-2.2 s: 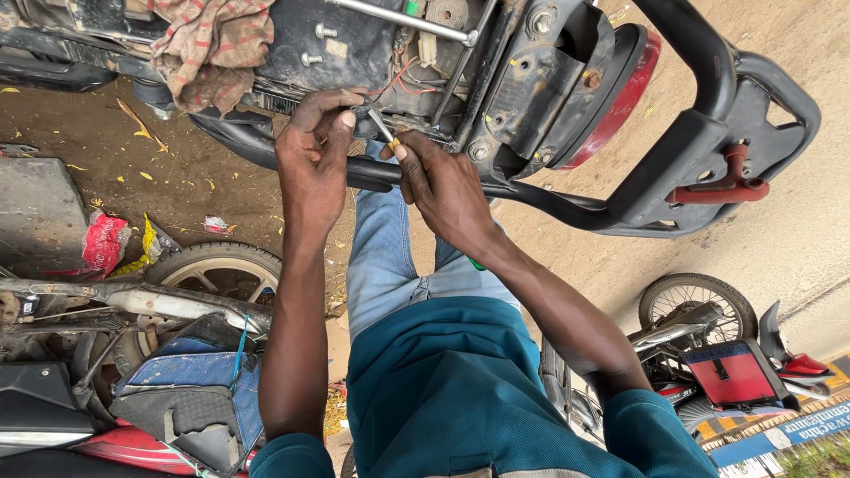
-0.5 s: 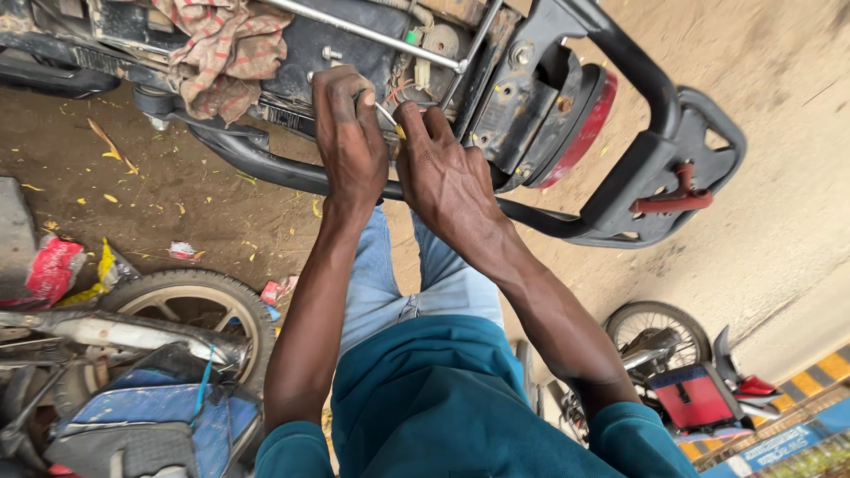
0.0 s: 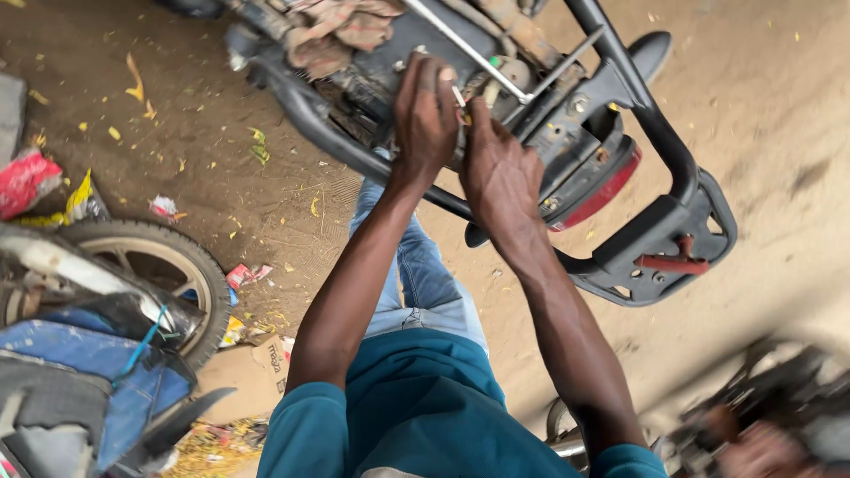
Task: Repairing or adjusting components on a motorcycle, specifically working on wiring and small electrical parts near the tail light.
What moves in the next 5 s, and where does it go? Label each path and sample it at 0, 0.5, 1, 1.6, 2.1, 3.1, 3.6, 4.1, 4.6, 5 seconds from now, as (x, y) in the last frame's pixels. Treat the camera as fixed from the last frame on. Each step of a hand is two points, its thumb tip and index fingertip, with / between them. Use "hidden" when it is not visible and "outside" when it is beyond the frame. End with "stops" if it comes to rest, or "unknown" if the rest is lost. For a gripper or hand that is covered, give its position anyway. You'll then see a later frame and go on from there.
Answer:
green-handled screwdriver with yellow sleeve: (483, 157) (513, 170) (524, 168) (524, 170) (532, 152) (540, 137) (541, 128) (521, 125) (514, 136) (520, 143)
left hand: (442, 70)/(446, 70) (435, 63)/(437, 57) (446, 78)/(444, 60) (447, 91)/(447, 67) (448, 72)/(451, 63) (442, 61)/(450, 76) (439, 67)/(440, 88) (440, 62)/(458, 79) (442, 57)/(453, 68) (458, 62)/(462, 54)
right hand: (479, 145)/(477, 103) (479, 126)/(466, 97) (472, 125)/(466, 100) (462, 121)/(458, 88) (486, 115)/(471, 66) (494, 110)/(470, 65) (505, 112)/(472, 63) (499, 100)/(491, 79) (481, 93)/(485, 76) (483, 100)/(495, 84)

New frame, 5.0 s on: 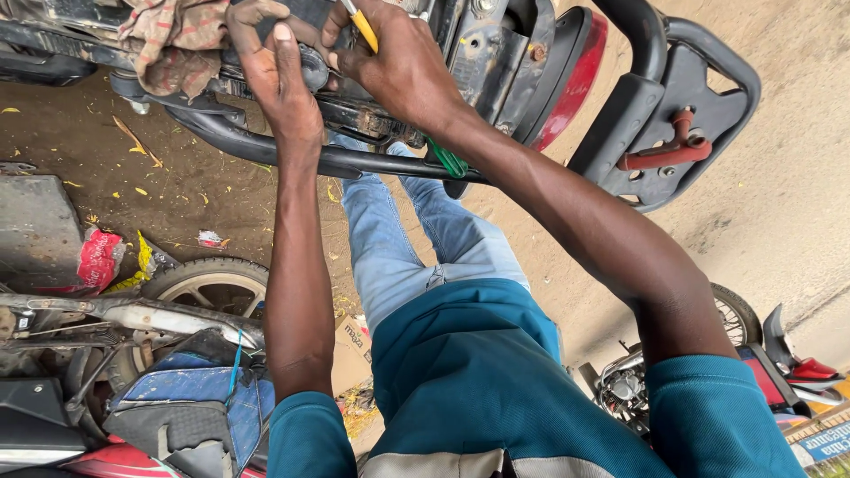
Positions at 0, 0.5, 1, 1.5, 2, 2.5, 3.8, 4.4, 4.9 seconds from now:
green-handled screwdriver with yellow sleeve: (402, 88) (409, 102) (410, 105) (406, 117) (406, 128) (402, 127) (408, 136) (423, 152) (417, 144)
small black round flasher relay: (311, 69) (322, 75) (328, 79) (334, 77) (332, 77) (351, 85) (357, 99) (369, 89) (374, 95)
left hand: (282, 27)/(283, 16) (300, 38)/(296, 25) (306, 58)/(304, 47) (314, 57)/(307, 39) (317, 60)/(305, 43) (336, 37)/(320, 21) (342, 45)/(354, 67) (369, 65)/(368, 69) (370, 72)/(372, 75)
right hand: (333, 58)/(336, 34) (348, 76)/(353, 65) (349, 85)/(355, 67) (350, 104)/(362, 71) (356, 112)/(370, 77) (347, 108)/(374, 75) (355, 121)/(369, 77) (392, 105)/(376, 102) (382, 109)/(385, 83)

